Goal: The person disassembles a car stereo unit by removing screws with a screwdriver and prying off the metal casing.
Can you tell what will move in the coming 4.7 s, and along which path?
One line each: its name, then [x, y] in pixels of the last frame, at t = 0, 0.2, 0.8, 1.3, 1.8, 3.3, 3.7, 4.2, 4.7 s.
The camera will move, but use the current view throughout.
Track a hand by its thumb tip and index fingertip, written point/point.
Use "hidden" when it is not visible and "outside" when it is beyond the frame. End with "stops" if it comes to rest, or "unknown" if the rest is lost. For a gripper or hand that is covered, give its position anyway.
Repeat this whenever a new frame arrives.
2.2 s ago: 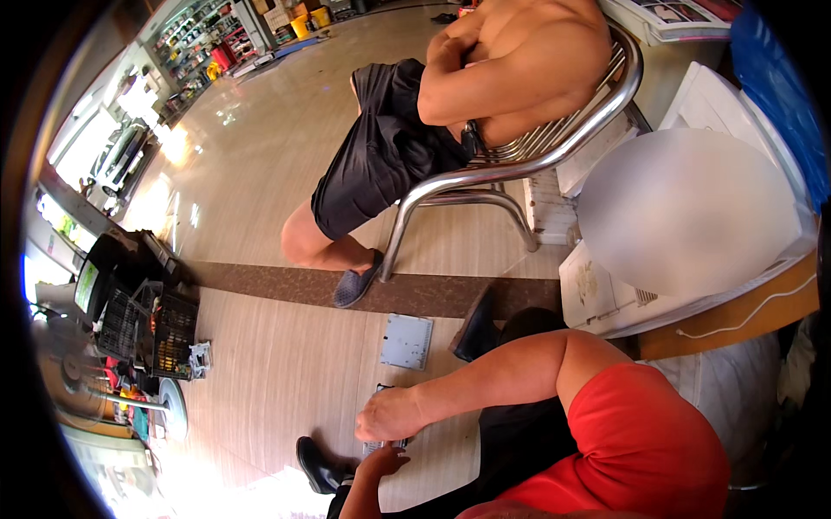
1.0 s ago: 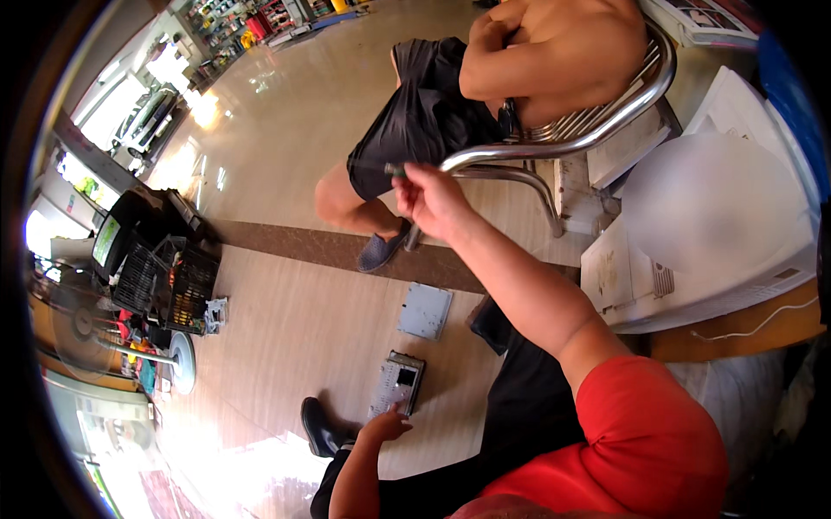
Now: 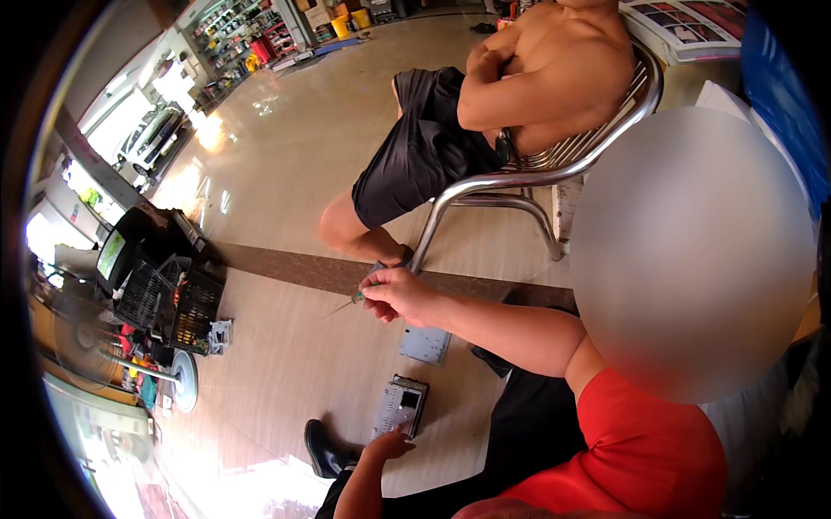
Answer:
small green-handled screwdriver: [356, 298] [355, 300] [353, 308] [331, 326] [348, 329] [393, 378] [389, 380] stops
left hand: [410, 451]/[414, 446] [411, 448]/[412, 444] [414, 446]/[410, 443] [401, 456]/[399, 450] [414, 456]/[411, 450] [425, 462]/[420, 440] stops
right hand: [364, 291]/[363, 293] [362, 294]/[362, 296] [360, 299]/[358, 302] [334, 320]/[334, 324] [353, 325]/[352, 327] [399, 375]/[393, 373] [397, 373]/[392, 374] [403, 379]/[397, 383] [392, 382]/[390, 376]

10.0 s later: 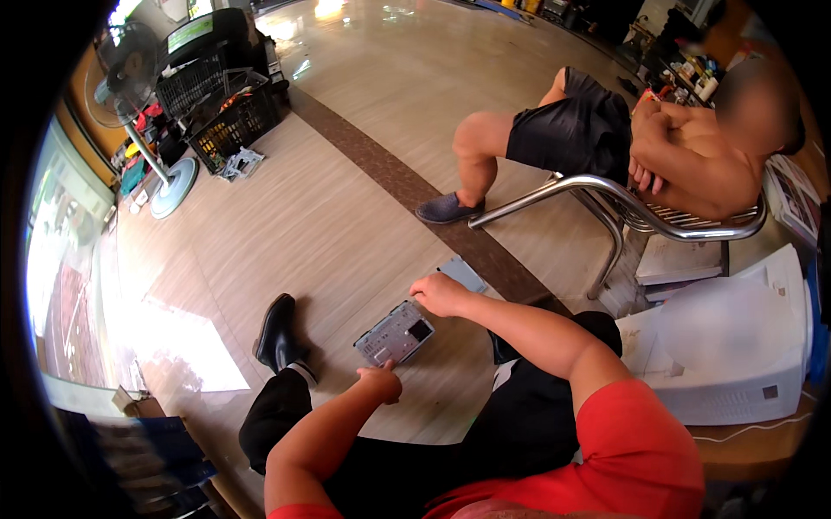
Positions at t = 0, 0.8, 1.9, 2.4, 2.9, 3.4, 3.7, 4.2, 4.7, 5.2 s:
small green-handled screwdriver: [413, 297] [413, 299] [415, 295] [438, 284] [468, 269] [504, 251] [542, 270] [557, 294] [539, 292] [510, 292]
left hand: [393, 403]/[393, 371] [391, 403]/[392, 377] [389, 403]/[390, 376] [387, 401]/[380, 386] [380, 397]/[369, 386] [400, 379]/[395, 364] [403, 370]/[400, 351] [382, 359]/[376, 339] [346, 336]/[339, 316] [246, 429]/[242, 429]
right hand: [416, 296]/[412, 293] [419, 296]/[413, 292] [422, 298]/[422, 293] [417, 298]/[418, 297] [406, 293]/[412, 288] [509, 247]/[509, 244] [552, 263]/[551, 262] [567, 286]/[569, 285] [544, 287]/[548, 285] [515, 282]/[522, 282]

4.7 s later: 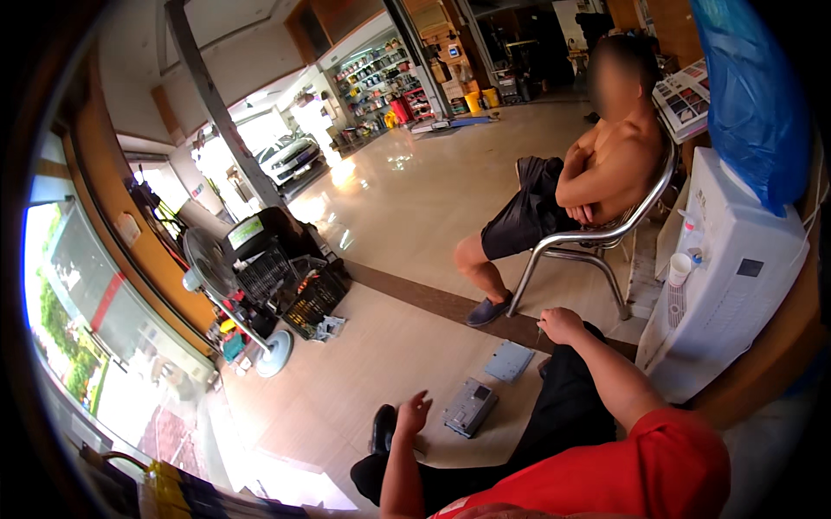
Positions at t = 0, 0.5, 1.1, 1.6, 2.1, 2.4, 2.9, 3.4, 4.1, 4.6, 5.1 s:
small green-handled screwdriver: [540, 330] [521, 338] [532, 337] [524, 333] [520, 332] [519, 335] [522, 334] [526, 332] [526, 331] [526, 330] [518, 333]
left hand: [427, 403]/[421, 393] [363, 488]/[360, 490] [374, 467]/[369, 470] [370, 461]/[364, 463] [365, 454]/[358, 456] [365, 449]/[357, 452] [374, 434]/[365, 438] [372, 430]/[367, 435] [377, 430]/[369, 435] [370, 438]/[361, 441] [370, 446]/[363, 448]
right hand: [540, 324]/[546, 323] [521, 331]/[529, 329] [528, 333]/[535, 330] [524, 335]/[531, 332] [522, 334]/[529, 332] [520, 336]/[526, 335] [524, 334]/[529, 332] [528, 332]/[532, 331] [532, 333]/[530, 330] [526, 334]/[531, 330] [522, 336]/[524, 332]

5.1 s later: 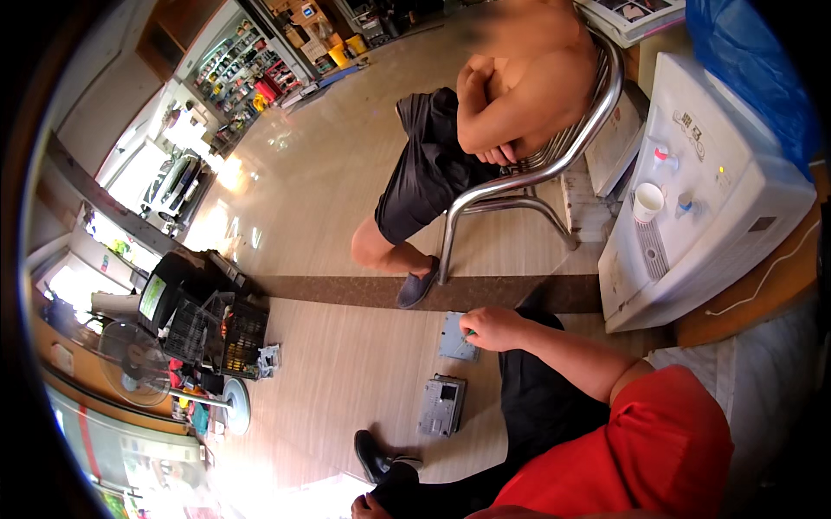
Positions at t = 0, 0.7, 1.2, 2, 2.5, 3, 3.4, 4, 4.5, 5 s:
small green-handled screwdriver: [465, 335] [465, 325] [433, 374] [434, 388] [430, 360] [427, 330] [447, 333] [495, 339] [485, 338] [483, 337]
left hand: [368, 495]/[363, 497] [369, 444]/[359, 437] [424, 407]/[424, 403] [402, 405]/[400, 408] [427, 422]/[418, 410] [411, 416]/[402, 403] [402, 410]/[392, 399] [401, 411]/[394, 399] [435, 423]/[428, 412] [445, 425]/[436, 416]
right hand: [471, 337]/[471, 331] [465, 324]/[470, 315] [430, 386]/[435, 380] [449, 384]/[447, 383] [457, 383]/[457, 383] [436, 333]/[433, 335] [455, 335]/[456, 338] [494, 344]/[498, 341] [483, 343]/[487, 341] [482, 341]/[485, 339]

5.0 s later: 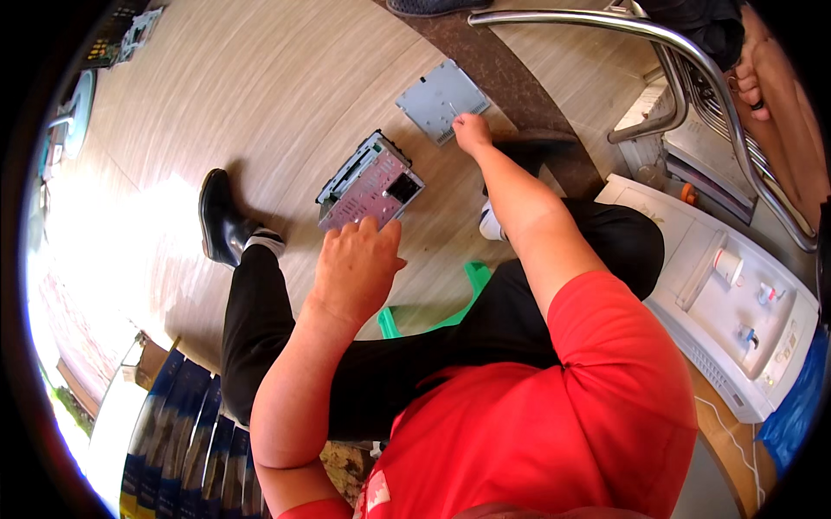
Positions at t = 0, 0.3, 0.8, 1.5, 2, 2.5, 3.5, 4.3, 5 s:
small green-handled screwdriver: [457, 118] [453, 115] [445, 97] [436, 97] [435, 154] [390, 203] [363, 209] stops
left hand: [395, 263]/[387, 241] [399, 267]/[390, 244] [402, 278]/[394, 251] [399, 258]/[394, 227] [394, 172]/[391, 154] [372, 197]/[389, 199] [353, 206]/[376, 205] stops
right hand: [452, 122]/[455, 121] [449, 118]/[453, 118] [441, 102]/[447, 102] [443, 108]/[443, 106] [424, 176]/[423, 165] [406, 229]/[411, 212] [381, 239]/[391, 220] [391, 231]/[400, 215] [389, 228]/[398, 214]

